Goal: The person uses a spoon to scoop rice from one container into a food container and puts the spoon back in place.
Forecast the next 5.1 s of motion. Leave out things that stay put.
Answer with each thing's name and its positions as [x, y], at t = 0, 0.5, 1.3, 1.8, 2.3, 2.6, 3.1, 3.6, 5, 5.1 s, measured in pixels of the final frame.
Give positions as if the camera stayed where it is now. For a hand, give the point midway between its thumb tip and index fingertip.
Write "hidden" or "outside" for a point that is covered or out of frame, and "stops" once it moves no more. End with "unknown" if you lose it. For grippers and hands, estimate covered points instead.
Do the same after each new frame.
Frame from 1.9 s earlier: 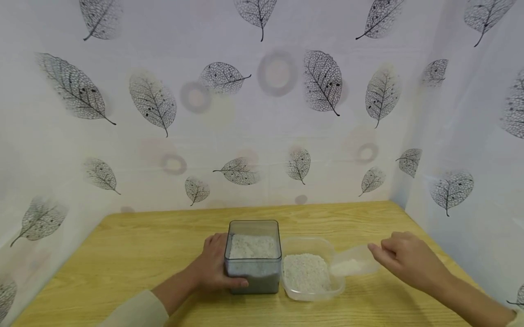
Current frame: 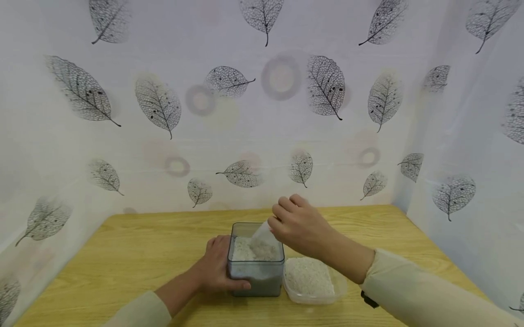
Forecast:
translucent plastic rice scoop: [264, 239] [260, 241] [257, 244] [257, 244] [258, 245] [260, 244] [263, 244] [261, 243] [315, 229] [316, 230]
right hand: [276, 226] [267, 227] [270, 232] [271, 234] [272, 234] [273, 232] [282, 235] [285, 237] [341, 227] [344, 229]

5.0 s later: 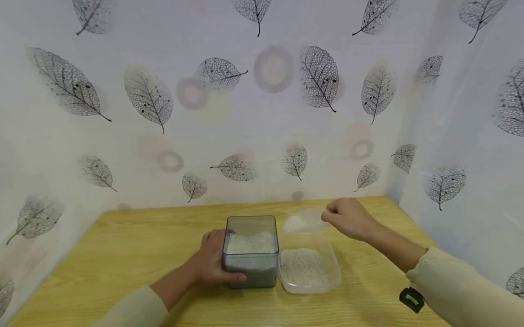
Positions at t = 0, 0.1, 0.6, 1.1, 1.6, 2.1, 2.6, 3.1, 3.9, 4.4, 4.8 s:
translucent plastic rice scoop: [308, 222] [309, 223] [310, 245] [310, 244] [297, 201] [269, 223] [253, 237] [247, 242] stops
right hand: [333, 219] [336, 221] [333, 235] [327, 231] [323, 198] [295, 218] [277, 228] [265, 237] stops

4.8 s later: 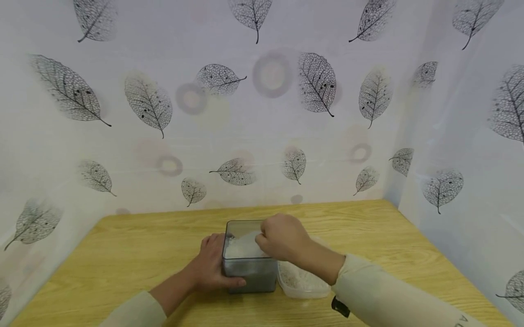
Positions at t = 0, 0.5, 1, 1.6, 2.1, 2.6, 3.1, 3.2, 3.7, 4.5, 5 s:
translucent plastic rice scoop: [246, 243] [250, 241] [253, 239] [264, 229] [281, 228] [294, 228] [316, 229] [322, 233] [338, 245] [337, 246] [332, 246]
right hand: [268, 240] [273, 236] [280, 234] [292, 230] [305, 234] [317, 234] [341, 236] [348, 238] [363, 244] [361, 238] [346, 234]

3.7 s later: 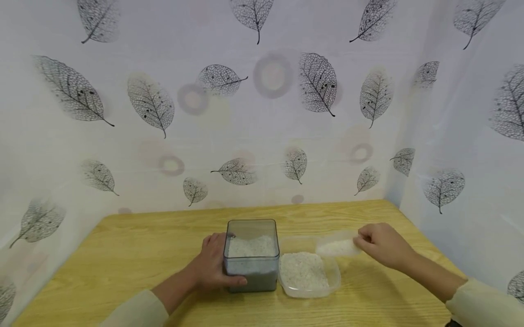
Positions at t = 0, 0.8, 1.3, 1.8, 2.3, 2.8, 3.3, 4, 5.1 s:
translucent plastic rice scoop: [338, 244] [337, 246] [332, 245] [318, 228] [277, 216] [265, 239] [259, 244] [255, 247] [251, 248]
right hand: [363, 243] [362, 237] [347, 234] [337, 218] [301, 207] [275, 226] [270, 236] [271, 242] [266, 244]

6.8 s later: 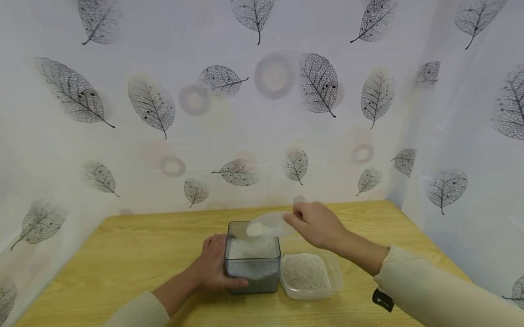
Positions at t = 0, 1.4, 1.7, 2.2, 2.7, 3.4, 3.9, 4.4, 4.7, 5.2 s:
translucent plastic rice scoop: [269, 226] [338, 243] [345, 248] [341, 235] [302, 215] [260, 229] [253, 237] [245, 244] stops
right hand: [294, 222] [359, 237] [366, 240] [359, 226] [324, 206] [274, 217] [262, 223] [255, 236] [256, 240] [258, 241]

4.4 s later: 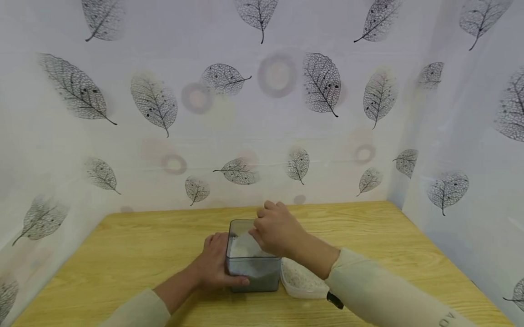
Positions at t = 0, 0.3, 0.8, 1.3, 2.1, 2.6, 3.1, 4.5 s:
translucent plastic rice scoop: [246, 243] [245, 243] [244, 245] [244, 245] [247, 244] [249, 240] [255, 234] [313, 233]
right hand: [256, 235] [258, 239] [259, 240] [261, 239] [261, 237] [263, 232] [277, 229] [336, 231]

